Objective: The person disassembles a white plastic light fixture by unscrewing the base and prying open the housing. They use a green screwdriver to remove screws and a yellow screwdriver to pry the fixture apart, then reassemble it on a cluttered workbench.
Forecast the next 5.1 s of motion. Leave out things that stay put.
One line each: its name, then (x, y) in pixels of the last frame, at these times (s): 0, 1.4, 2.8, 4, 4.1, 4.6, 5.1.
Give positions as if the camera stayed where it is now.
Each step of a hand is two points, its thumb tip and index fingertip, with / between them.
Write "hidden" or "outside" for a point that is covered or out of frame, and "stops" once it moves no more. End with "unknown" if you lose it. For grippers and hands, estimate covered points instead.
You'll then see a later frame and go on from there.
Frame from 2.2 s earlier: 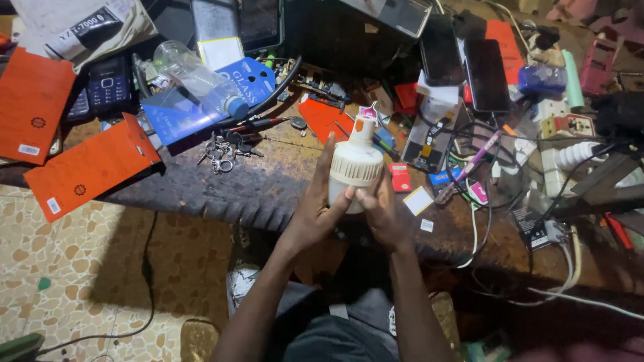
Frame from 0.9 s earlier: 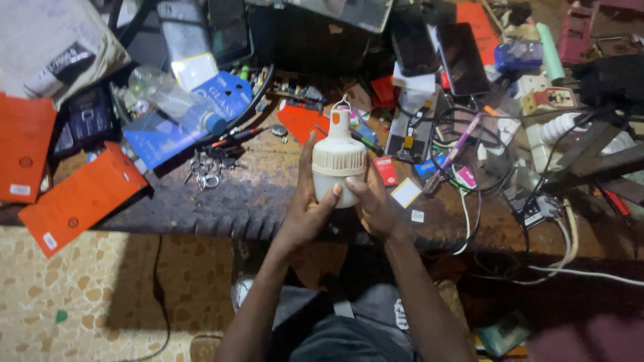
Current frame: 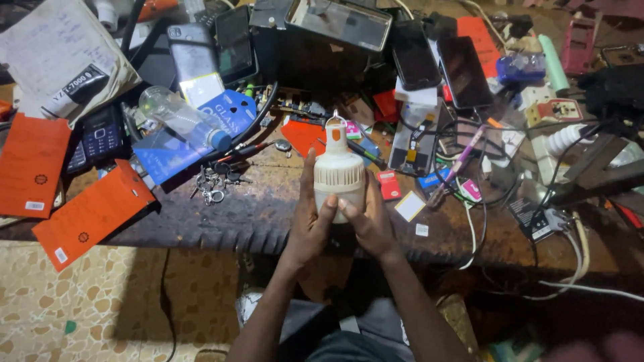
white ribbed bulb housing: (338, 168) (337, 166) (334, 163) (324, 160) (323, 158) (321, 179) (309, 155)
translucent white bulb cover: (339, 203) (337, 202) (331, 199) (338, 196) (336, 194) (328, 224) (329, 188)
left hand: (331, 193)/(308, 146) (332, 198)/(308, 145) (338, 198)/(302, 143) (330, 164)/(328, 146) (328, 161)/(325, 144) (330, 190)/(327, 156) (316, 152)/(309, 132)
right hand: (328, 196)/(342, 164) (347, 195)/(346, 158) (335, 191)/(350, 157) (318, 206)/(346, 168) (319, 204)/(347, 165) (322, 222)/(323, 187) (313, 213)/(336, 168)

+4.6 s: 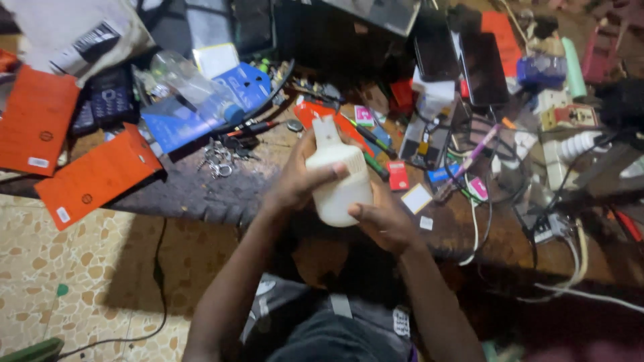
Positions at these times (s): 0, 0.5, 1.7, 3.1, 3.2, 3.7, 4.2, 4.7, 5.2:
white ribbed bulb housing: (334, 161) (324, 136) (299, 137) (313, 132) (315, 134) (295, 130) (301, 136) (295, 136) (295, 143)
translucent white bulb cover: (343, 203) (345, 168) (353, 161) (357, 120) (357, 120) (357, 120) (359, 103) (355, 98) (355, 98)
left hand: (343, 172)/(342, 138) (333, 133)/(325, 112) (272, 116)/(296, 113) (290, 118)/(311, 110) (290, 119)/(314, 111) (266, 114)/(298, 111) (274, 116)/(303, 115) (267, 124)/(290, 118) (267, 132)/(296, 125)
right hand: (331, 203)/(334, 170) (322, 195)/(348, 152) (342, 190)/(377, 138) (305, 154)/(330, 119) (308, 156)/(332, 122) (344, 170)/(376, 137) (357, 134)/(380, 83) (423, 151)/(423, 154) (388, 168)/(387, 157)

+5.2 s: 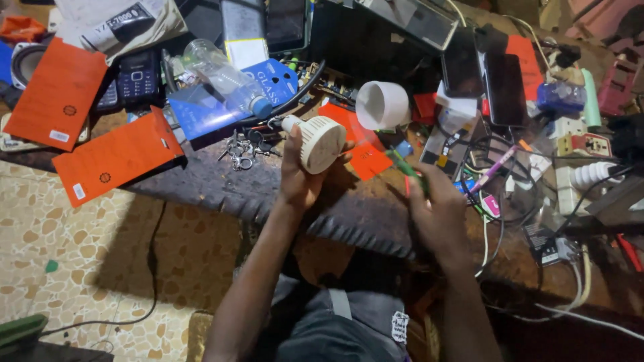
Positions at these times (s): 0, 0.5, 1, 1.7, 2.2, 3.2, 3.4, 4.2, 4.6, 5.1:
white ribbed bulb housing: (319, 143) (325, 146) (326, 146) (328, 147) (314, 142) (325, 177) (321, 176) (322, 176) (323, 177) (328, 177)
green screwdriver: (404, 167) (379, 173) (382, 166) (390, 176) (450, 186) (420, 151) stops
gray and yellow-green screwdriver: (398, 148) (398, 148) (398, 148) (398, 148) (398, 148) (376, 211) (374, 202) stops
left hand: (294, 129)/(321, 125) (301, 122)/(330, 128) (305, 122)/(334, 128) (308, 130)/(331, 129) (294, 128)/(309, 122) (298, 162)/(344, 158) (295, 161)/(335, 154) (294, 163)/(334, 155) (296, 165)/(340, 159) (308, 164)/(342, 165)
right hand: (410, 177)/(409, 166) (390, 186)/(388, 171) (394, 180)/(392, 166) (396, 189)/(394, 174) (447, 195)/(452, 179) (395, 227)/(389, 214) (393, 220)/(388, 205) (388, 212)/(384, 197) (389, 216)/(386, 199) (376, 206)/(378, 199)

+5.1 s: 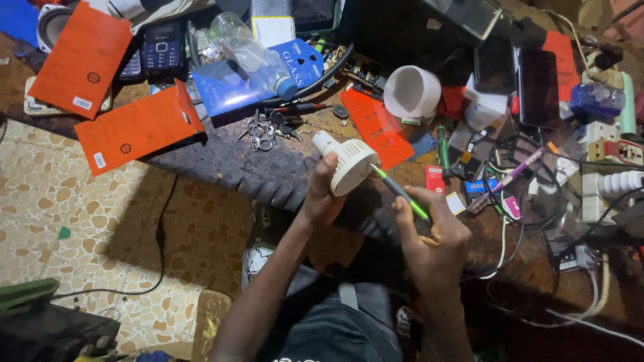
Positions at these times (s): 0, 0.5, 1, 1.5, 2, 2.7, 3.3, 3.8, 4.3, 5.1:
white ribbed bulb housing: (350, 165) (347, 159) (352, 158) (351, 157) (347, 158) (363, 168) (376, 175) (372, 173) (368, 173) (368, 178)
gray and yellow-green screwdriver: (399, 191) (395, 181) (403, 178) (396, 171) (417, 186) (428, 164) (428, 170) stops
blue screen protector packet: (257, 79) (257, 79) (257, 79) (257, 79) (257, 79) (257, 79) (257, 79) (252, 74) (251, 56) (255, 60)
clear plastic bottle with blue cap: (253, 55) (253, 55) (253, 55) (253, 55) (253, 55) (253, 55) (253, 55) (248, 54) outside outside
left hand: (330, 150)/(365, 153) (328, 146)/(357, 146) (344, 150)/(367, 151) (329, 146)/(366, 147) (328, 150)/(356, 140) (350, 163)/(363, 150) (352, 164)/(362, 150) (279, 144)/(249, 104) (270, 123)/(242, 79) (234, 203)/(228, 196)
right hand: (399, 197)/(402, 190) (403, 182)/(398, 195) (402, 180)/(406, 174) (400, 178)/(397, 179) (424, 193)/(427, 184) (420, 171)/(428, 167) (352, 191)/(392, 150) (349, 187)/(392, 150) (345, 190)/(387, 151) (343, 195)/(386, 155)

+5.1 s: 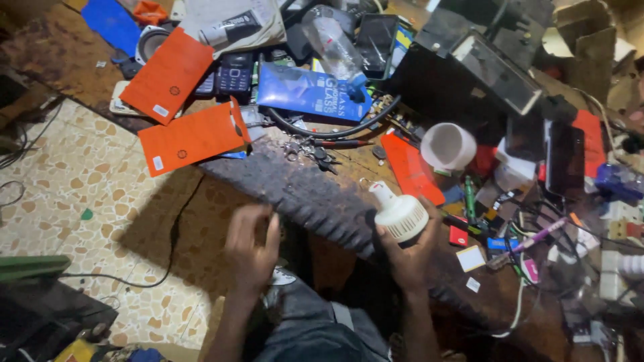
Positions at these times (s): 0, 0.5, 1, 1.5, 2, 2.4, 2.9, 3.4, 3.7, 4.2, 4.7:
white ribbed bulb housing: (401, 217) (326, 189) (257, 129) (177, 119) outside outside outside outside outside outside outside
left hand: (274, 217)/(271, 211) (247, 283)/(243, 279) (247, 285)/(244, 293) (193, 189)/(195, 164) outside outside outside outside outside outside outside
right hand: (376, 229)/(421, 198) (309, 214)/(343, 166) (247, 162)/(264, 107) (129, 126)/(109, 28) outside outside outside outside outside outside outside

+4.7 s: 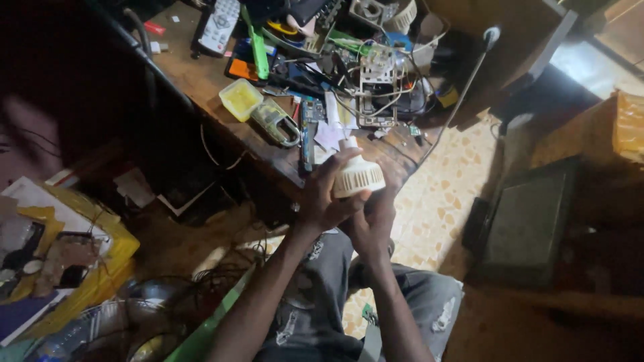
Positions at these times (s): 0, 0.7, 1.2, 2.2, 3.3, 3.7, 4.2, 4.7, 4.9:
white ribbed bulb housing: (357, 176) (351, 180) (359, 171) (276, 145) (302, 146) (301, 148) (302, 149) (288, 139) (293, 141)
perforated metal chassis with wires: (380, 72) (380, 72) (380, 72) (380, 72) (380, 72) (380, 72) (380, 72) (383, 61) (386, 52)
left hand: (368, 196)/(358, 154) (354, 190)/(348, 158) (367, 189)/(353, 145) (264, 173)/(263, 125) (307, 169)/(297, 125) (305, 163)/(299, 129) (309, 171)/(299, 132) (281, 158)/(282, 119) (288, 160)/(286, 122)
right hand: (363, 190)/(385, 160) (356, 209)/(375, 188) (358, 202)/(383, 174) (307, 164)/(322, 141) (297, 66)/(294, 56) (375, 36)/(379, 23) (345, 136)/(347, 110) (341, 111)/(335, 97) (347, 89)/(340, 81)

